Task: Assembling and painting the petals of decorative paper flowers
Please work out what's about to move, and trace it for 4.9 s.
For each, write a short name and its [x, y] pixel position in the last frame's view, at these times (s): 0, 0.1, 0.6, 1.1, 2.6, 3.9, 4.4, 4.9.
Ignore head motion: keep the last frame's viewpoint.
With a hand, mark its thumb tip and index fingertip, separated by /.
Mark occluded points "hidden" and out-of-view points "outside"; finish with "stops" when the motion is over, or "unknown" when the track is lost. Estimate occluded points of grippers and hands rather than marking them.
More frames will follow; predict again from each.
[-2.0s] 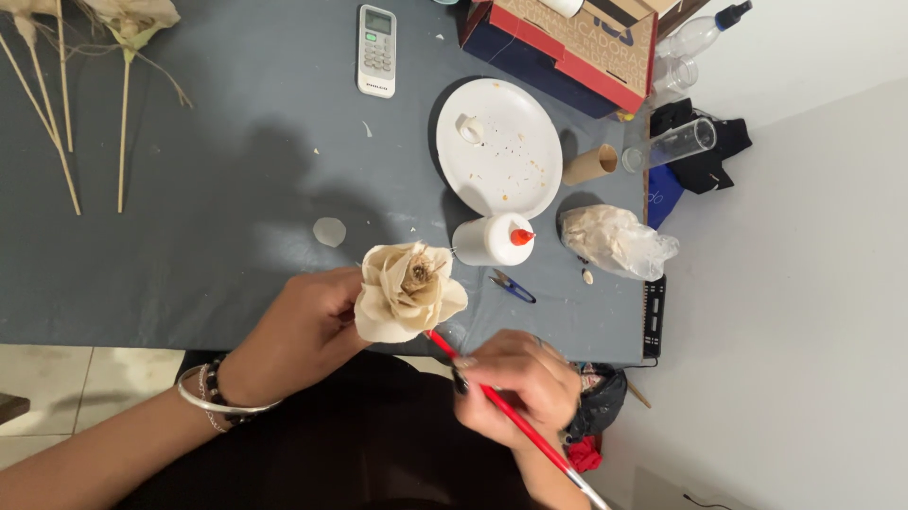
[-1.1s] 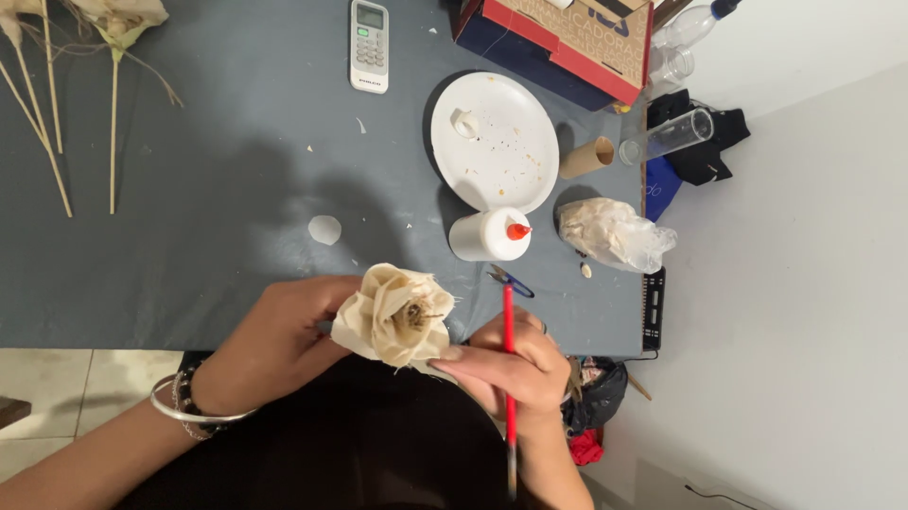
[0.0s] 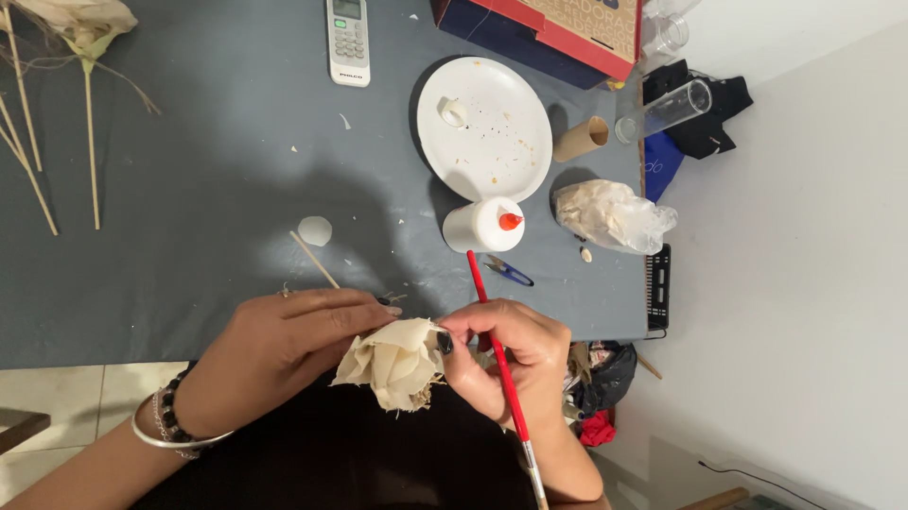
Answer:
cream paper flower on a wooden stick: [393, 363] [396, 361] [383, 350] [391, 359] [397, 355] [409, 401] [411, 420] [413, 423]
red-handled paintbrush: [514, 404] [520, 401] [583, 413] [558, 409] [601, 428] [590, 410] [599, 391] [607, 387]
left hand: [359, 341]/[389, 316] [363, 340]/[391, 315] [354, 335]/[375, 309] [359, 340]/[382, 317] [364, 345]/[388, 332] [371, 366]/[421, 348] [384, 393]/[426, 370] [383, 393]/[431, 374]
right hand: [450, 336]/[441, 327] [458, 330]/[448, 331] [541, 389]/[494, 336] [484, 378]/[468, 362] [513, 377]/[498, 372] [479, 382]/[466, 377] [490, 398]/[462, 388] [492, 399]/[460, 397]

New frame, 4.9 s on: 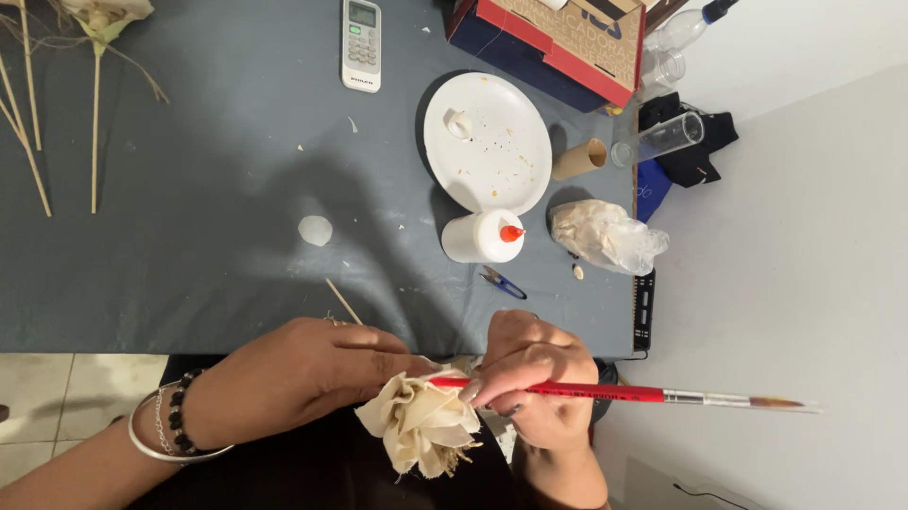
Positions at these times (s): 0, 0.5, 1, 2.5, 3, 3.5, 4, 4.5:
red-handled paintbrush: [619, 392] [641, 421] [627, 423] [632, 401] [631, 422] [593, 334] [667, 405] [647, 428]
left hand: [391, 391]/[439, 374] [386, 374]/[432, 358] [395, 382]/[442, 362] [396, 393]/[436, 380] [395, 396]/[453, 364] [401, 391]/[455, 370] [396, 388]/[421, 383] [397, 393]/[440, 368]
right hand: [507, 399]/[472, 397] [524, 410]/[498, 403] [483, 399]/[463, 392] [503, 386]/[484, 381] [498, 399]/[475, 396] [483, 361]/[460, 375] [557, 395]/[529, 399] [526, 402]/[501, 399]

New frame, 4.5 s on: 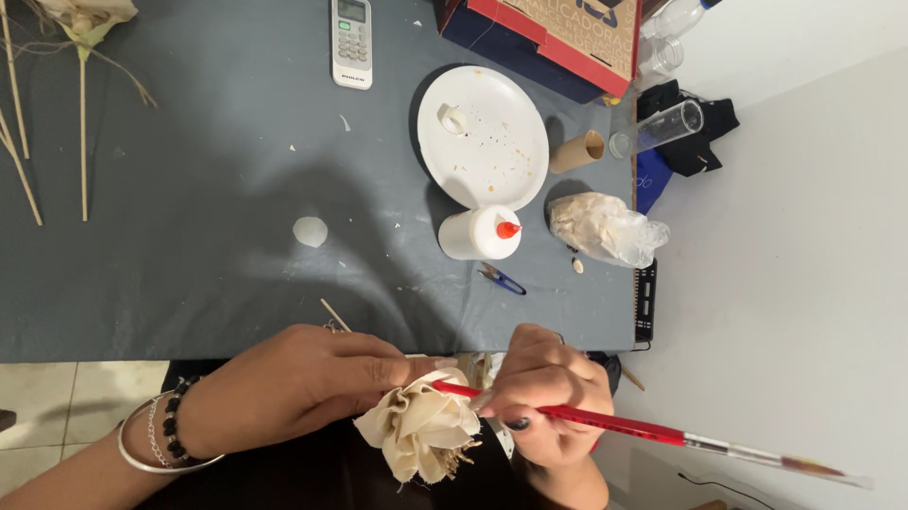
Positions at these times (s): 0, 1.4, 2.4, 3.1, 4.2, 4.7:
red-handled paintbrush: [643, 431] [634, 369] [654, 426] [654, 436] [645, 438] [653, 427]
right hand: [519, 406]/[495, 403] [544, 373]/[526, 384] [533, 398]/[507, 397] [532, 410]/[509, 410] [512, 419]/[491, 412] [504, 423]/[478, 413]

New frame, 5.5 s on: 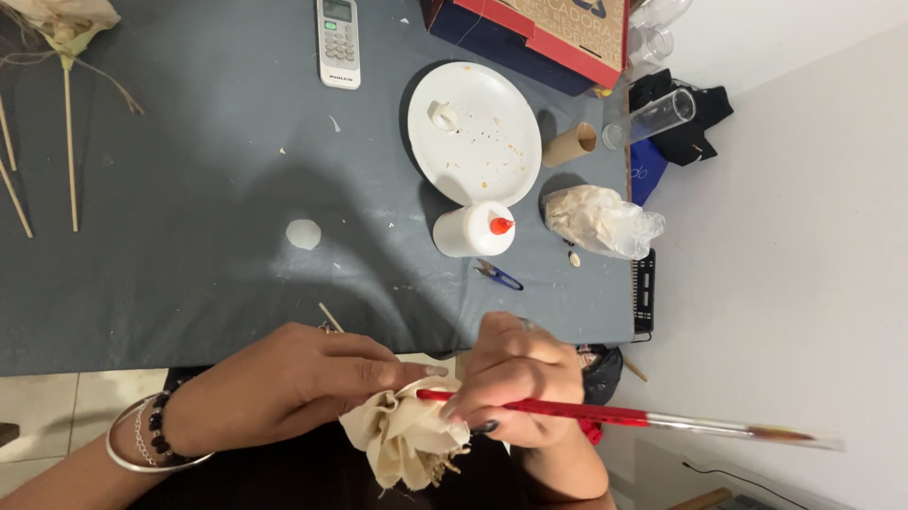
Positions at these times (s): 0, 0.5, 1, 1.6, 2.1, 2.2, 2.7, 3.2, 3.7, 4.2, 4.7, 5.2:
cream paper flower on a wooden stick: [406, 431] [406, 418] [406, 417] [406, 415] [389, 273] [392, 268] [393, 272] [389, 278] [387, 270] [391, 273] [376, 258] [387, 278]
red-handled paintbrush: [621, 417] [663, 377] [618, 459] [638, 409] [576, 417] [536, 429] [518, 425] [502, 439] [485, 434] [505, 425] [515, 430] [550, 425]
left hand: [378, 395]/[433, 374] [373, 380]/[426, 362] [374, 380]/[426, 360] [374, 376]/[429, 358] [351, 298]/[363, 261] [346, 297]/[361, 261] [360, 306]/[360, 266] [366, 310]/[356, 271] [368, 311]/[349, 280] [370, 316]/[354, 286] [356, 304]/[357, 271] [360, 308]/[373, 274]
right hand: [486, 415]/[456, 401] [546, 387]/[527, 401] [497, 431]/[476, 413] [501, 392]/[481, 393] [524, 393]/[479, 373] [475, 402]/[446, 381] [469, 404]/[447, 374] [449, 406]/[426, 374] [432, 401]/[410, 369] [438, 380]/[417, 352] [456, 390]/[432, 363] [488, 412]/[454, 369]

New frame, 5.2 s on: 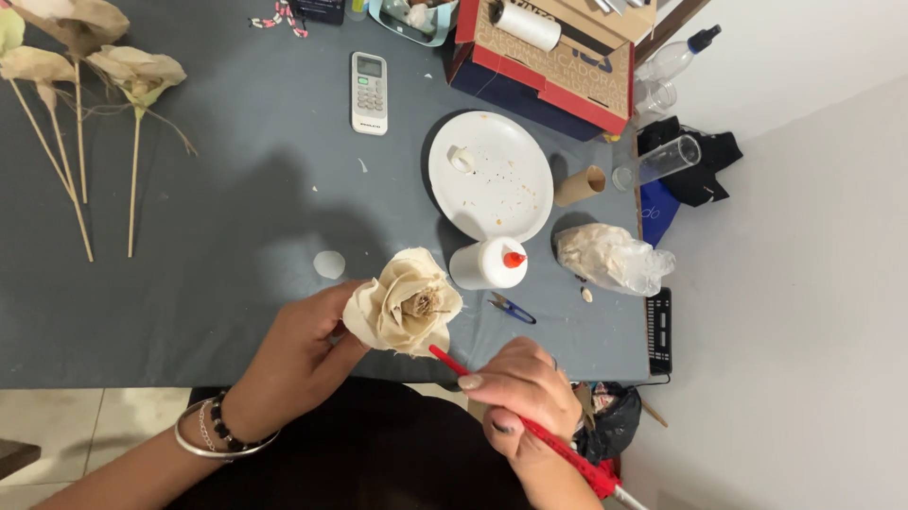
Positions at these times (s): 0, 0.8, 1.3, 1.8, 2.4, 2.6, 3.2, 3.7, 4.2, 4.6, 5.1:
cream paper flower on a wooden stick: [404, 303] [412, 318] [416, 322] [415, 322] [415, 324] [414, 318] [416, 322] [414, 324] [413, 325] [409, 320] [409, 357]
red-handled paintbrush: [553, 442] [582, 426] [571, 413] [575, 432] [576, 441] [547, 447] [566, 446] [598, 423] [586, 401] [613, 403] [591, 437]
left hand: [378, 330]/[391, 300] [381, 330]/[399, 305] [386, 333]/[403, 303] [382, 335]/[400, 304] [381, 337]/[402, 308] [380, 336]/[400, 307] [379, 334]/[400, 308] [377, 336]/[397, 309] [377, 337]/[397, 315] [367, 336]/[387, 306] [381, 339]/[406, 322]
right hand: [494, 428]/[464, 388] [487, 385]/[468, 372] [479, 380]/[459, 376] [477, 388]/[460, 375] [475, 397]/[458, 380] [472, 398]/[450, 378] [480, 398]/[466, 377] [502, 389]/[487, 389] [520, 372]/[492, 373] [537, 377]/[510, 371] [518, 391]/[491, 367]

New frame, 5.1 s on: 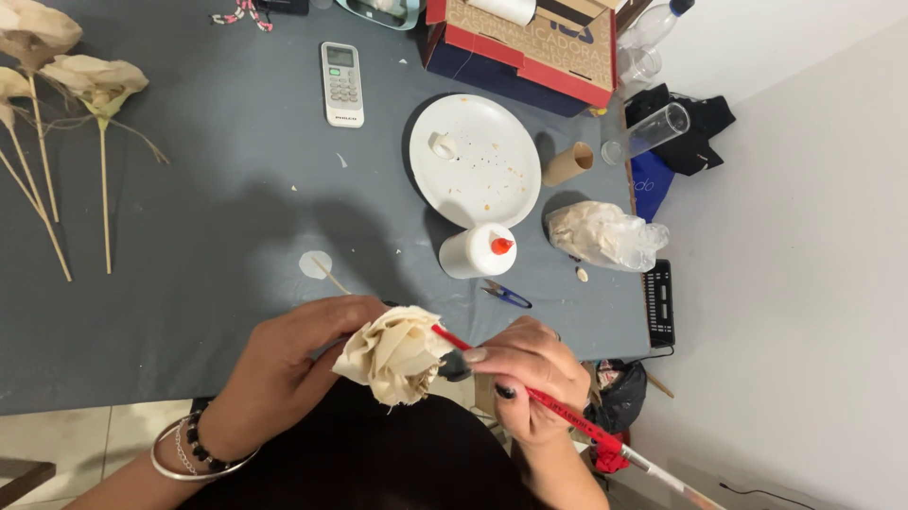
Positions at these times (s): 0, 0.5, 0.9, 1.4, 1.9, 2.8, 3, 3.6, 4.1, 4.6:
cream paper flower on a wooden stick: [393, 354] [396, 365] [398, 372] [401, 375] [411, 389] [417, 403] stops
red-handled paintbrush: [582, 424] [555, 442] [547, 445] [561, 447] [603, 422] [612, 420] [626, 416] [647, 420] [618, 428] [610, 424]
left hand: [362, 338]/[388, 318] [359, 337]/[390, 322] [362, 345]/[394, 324] [365, 351]/[394, 331] [370, 367]/[401, 342] [374, 372]/[419, 349] [373, 373]/[420, 349] [374, 374]/[418, 353] stops
right hand: [504, 382]/[476, 359] [491, 398]/[467, 369] [489, 401]/[469, 376] [493, 407]/[474, 378] [515, 391]/[483, 373] [520, 393]/[495, 386] [530, 390]/[499, 384] [532, 385]/[509, 385] [510, 400]/[485, 393] [503, 393]/[479, 389]

